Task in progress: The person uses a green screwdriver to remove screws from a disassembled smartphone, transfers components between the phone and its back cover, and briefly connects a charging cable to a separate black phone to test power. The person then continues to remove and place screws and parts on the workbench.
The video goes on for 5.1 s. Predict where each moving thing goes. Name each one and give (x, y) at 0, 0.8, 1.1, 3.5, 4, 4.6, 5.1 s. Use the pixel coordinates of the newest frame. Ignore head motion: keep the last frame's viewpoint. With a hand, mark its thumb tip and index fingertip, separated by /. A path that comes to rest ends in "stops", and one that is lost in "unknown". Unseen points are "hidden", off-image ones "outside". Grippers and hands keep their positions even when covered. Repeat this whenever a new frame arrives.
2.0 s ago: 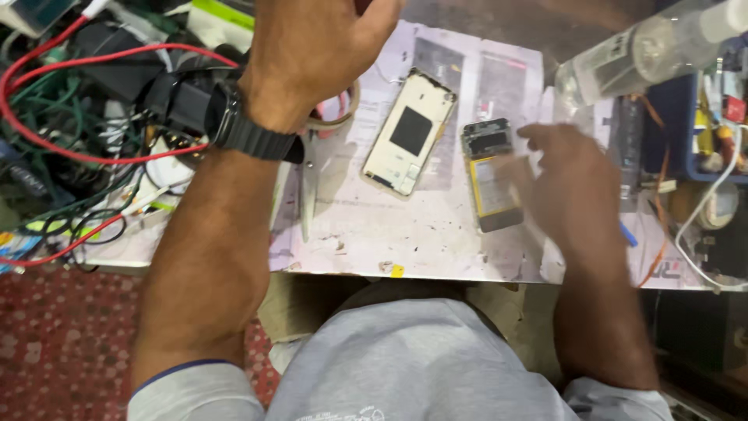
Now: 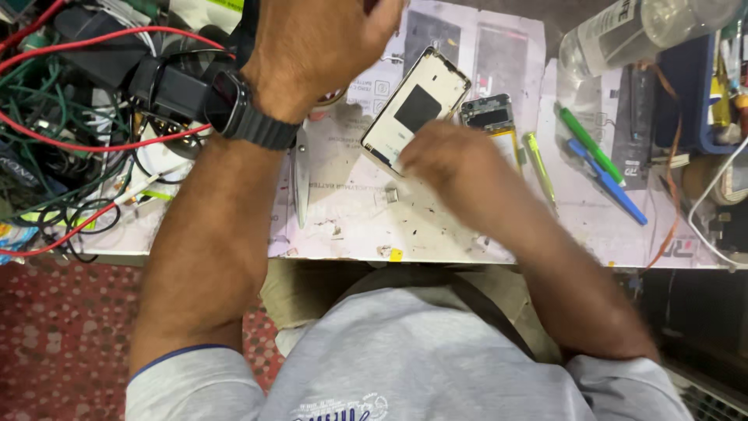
white phone back cover: (416, 111) (428, 106) (451, 104) (447, 112) stops
opened smartphone with yellow-edged battery: (493, 132) (493, 132) (493, 132) (493, 132) (493, 132) (508, 147) (586, 138)
left hand: outside/(379, 6) (407, 4)/outside outside unknown
right hand: (412, 169)/(413, 156) (461, 88)/(469, 54) (500, 112)/(508, 112) (436, 279)/(445, 182) (502, 260)/(535, 206) (502, 195)/(542, 139) (610, 165)/(590, 140)

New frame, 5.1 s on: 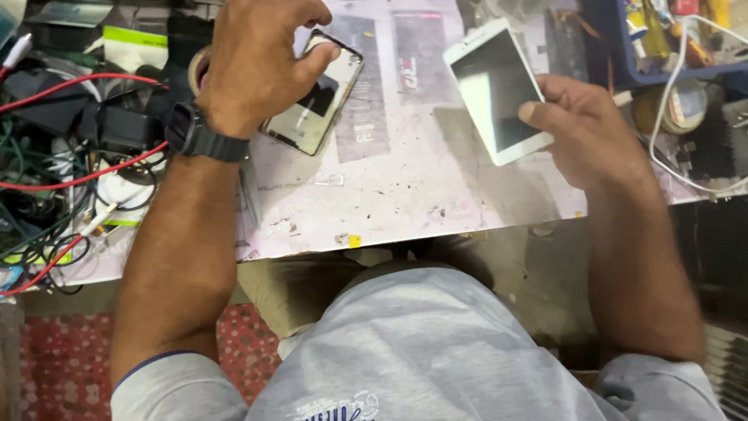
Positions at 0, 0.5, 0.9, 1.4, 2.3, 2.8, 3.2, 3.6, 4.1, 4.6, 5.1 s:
opened smartphone with yellow-edged battery: (499, 91) (442, 50) (344, 69) (403, 82) (407, 94) (399, 86) (409, 97) (419, 119) (428, 127) stops
blue toothbrush: (548, 132) (548, 132) (548, 132) (548, 132) (536, 112) (574, 121) (514, 140) (582, 57) outside outside (586, 34)
left hand: (330, 48)/(321, 22) (409, 64)/(401, 47) (348, 66)/(365, 44) (400, 88)/(432, 65) (404, 105)/(435, 81) (401, 96)/(430, 71) (415, 95)/(427, 88) (418, 101)/(395, 75) outside outside outside
right hand: (524, 109)/(504, 92) (463, 104)/(466, 72) (461, 145)/(467, 122) (543, 132)/(545, 129) (539, 135)/(548, 130) (579, 126)/(586, 117) (512, 150)/(521, 134) (554, 98)/(583, 57) (572, 13)/outside outside (557, 59)/(585, 3)

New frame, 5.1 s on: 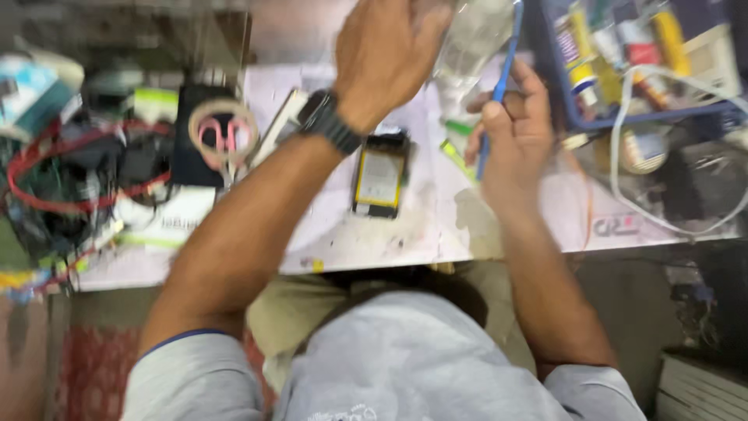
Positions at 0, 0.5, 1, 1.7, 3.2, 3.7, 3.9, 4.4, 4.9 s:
opened smartphone with yellow-edged battery: (381, 174) (384, 161) (383, 156) (387, 155) hidden (382, 165) (382, 165) (389, 153) (375, 133)
blue toothbrush: (500, 88) (412, 157) (412, 153) (413, 155) (506, 35) (470, 83) (401, 132) (387, 141) (428, 134)
left hand: (436, 15)/(417, 19) (395, 169)/(359, 130) (395, 157)/(354, 127) (392, 143)/(366, 131) outside (392, 114)/(359, 75) (369, 162)/(333, 129) (396, 145)/(354, 127) (373, 122)/(363, 116)
right hand: (484, 108)/(501, 65) (410, 181)/(417, 147) (412, 177)/(425, 138) (410, 177)/(427, 135) (489, 64)/(515, 26) (456, 111)/(480, 69) (401, 171)/(419, 123) (398, 182)/(409, 135) (396, 160)/(419, 123)

